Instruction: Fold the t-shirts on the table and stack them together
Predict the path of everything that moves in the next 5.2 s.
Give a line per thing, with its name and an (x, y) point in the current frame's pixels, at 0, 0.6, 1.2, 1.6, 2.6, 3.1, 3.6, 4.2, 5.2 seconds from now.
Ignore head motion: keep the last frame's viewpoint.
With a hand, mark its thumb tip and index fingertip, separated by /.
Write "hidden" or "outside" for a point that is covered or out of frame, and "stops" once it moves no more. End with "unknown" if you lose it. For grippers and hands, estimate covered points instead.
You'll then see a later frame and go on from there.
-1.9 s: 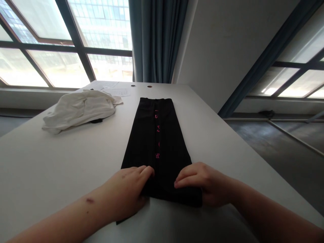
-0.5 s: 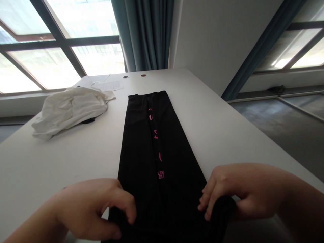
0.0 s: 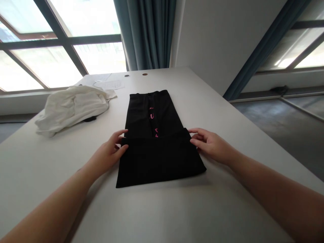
black t-shirt with pink print: (157, 142) (157, 141) (158, 141) (157, 141) (156, 141) (156, 141) (160, 157) (161, 157) (161, 160)
left hand: (127, 145)/(127, 132) (125, 150)/(115, 151) (133, 146)/(135, 138) (124, 146)/(124, 144) (149, 183)/(150, 173) (123, 186)/(133, 186) (137, 223)/(149, 220) (134, 107)/(133, 102) (123, 123)/(125, 115)
right hand: (188, 141)/(184, 135) (193, 151)/(202, 148) (188, 142)/(181, 138) (187, 140)/(188, 137) (181, 182)/(178, 175) (200, 179)/(192, 182) (187, 166)/(189, 169) (163, 100)/(161, 99) (183, 118)/(176, 113)

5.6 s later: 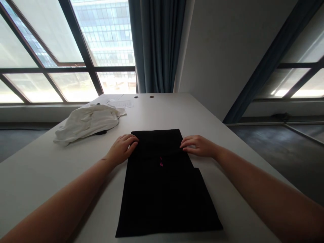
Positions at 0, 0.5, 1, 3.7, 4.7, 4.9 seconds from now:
black t-shirt with pink print: (163, 179) (163, 180) (163, 179) (165, 204) (159, 170) (157, 169)
left hand: (137, 141)/(140, 141) (146, 139)/(143, 131) (141, 151)/(144, 141) (117, 238)/(113, 231) (129, 150)/(127, 150) (128, 150)/(129, 148)
right hand: (182, 148)/(179, 148) (169, 141)/(167, 131) (182, 149)/(176, 144) (224, 232)/(223, 219) (183, 148)/(183, 149) (182, 148)/(183, 147)

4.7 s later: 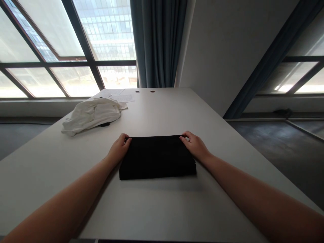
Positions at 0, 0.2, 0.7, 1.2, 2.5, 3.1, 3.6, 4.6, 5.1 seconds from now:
black t-shirt with pink print: (157, 157) (156, 156) (157, 158) (157, 158) (158, 156) (164, 139) (166, 132) (166, 129) (179, 115)
left hand: (130, 139)/(129, 140) (130, 139)/(131, 138) (151, 155)/(150, 142) (139, 150)/(136, 138) (155, 144)/(154, 138) (172, 182)/(177, 164) (164, 160)/(169, 153) (166, 173)/(171, 170) (166, 174)/(172, 170)
right hand: (180, 137)/(181, 139) (180, 137)/(180, 137) (160, 159)/(162, 143) (172, 147)/(174, 135) (180, 147)/(173, 137) (178, 125)/(175, 124) (178, 119)/(177, 115) (180, 122)/(175, 117) (193, 114)/(194, 110)

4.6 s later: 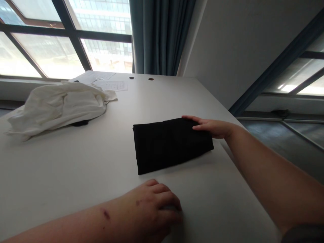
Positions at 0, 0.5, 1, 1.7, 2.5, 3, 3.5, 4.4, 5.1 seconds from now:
black t-shirt with pink print: (172, 143) (188, 116) (208, 105) (209, 102) (212, 97) stops
white t-shirt: (60, 107) (60, 107) (60, 107) (60, 107) (60, 107) (57, 106) (58, 107) (91, 130) (111, 136)
left hand: (172, 231)/(181, 225) (171, 231)/(182, 225) (170, 230)/(183, 224) (172, 229)/(183, 223) (138, 153)/(145, 145) (73, 117)/(72, 115) (71, 118)/(70, 112) (148, 145)/(155, 138) (144, 148)/(144, 133)
right hand: (191, 128)/(183, 119) (204, 115)/(205, 109) (218, 114)/(220, 113) (208, 114)/(204, 109) (201, 117)/(202, 112) (190, 163)/(186, 148) (184, 181)/(176, 160) (190, 179)/(181, 166) (170, 173)/(156, 160)

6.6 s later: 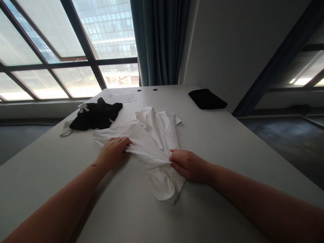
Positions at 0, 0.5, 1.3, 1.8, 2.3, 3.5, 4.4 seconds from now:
white t-shirt: (152, 143) (152, 145) (163, 154) (165, 149) (168, 144) (167, 141) (178, 141)
left hand: (125, 151)/(129, 147) (115, 143)/(118, 136) (124, 141)/(123, 144) (148, 181)/(156, 160) (136, 149)/(138, 135) (133, 152)/(136, 135) (139, 167)/(147, 150)
right hand: (172, 165)/(171, 168) (177, 158)/(165, 148) (178, 142)/(178, 144) (179, 143)/(174, 131) (177, 161)/(166, 154) (196, 132)/(190, 127) (177, 147)/(174, 146)

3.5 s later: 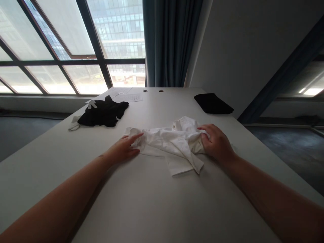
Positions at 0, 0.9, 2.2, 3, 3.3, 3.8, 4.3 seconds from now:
white t-shirt: (172, 142) (183, 143) (190, 183) (182, 161) (183, 158) (176, 143) (179, 146)
left hand: (138, 150)/(142, 133) (143, 165)/(152, 149) (124, 134)/(123, 131) (155, 191)/(169, 162) (149, 169)/(151, 166) (133, 140)/(137, 137) (154, 158)/(158, 162)
right hand: (202, 135)/(196, 130) (182, 148)/(179, 148) (207, 177)/(190, 172) (187, 152)/(183, 145) (194, 146)/(189, 141) (207, 138)/(202, 136) (195, 144)/(193, 145)

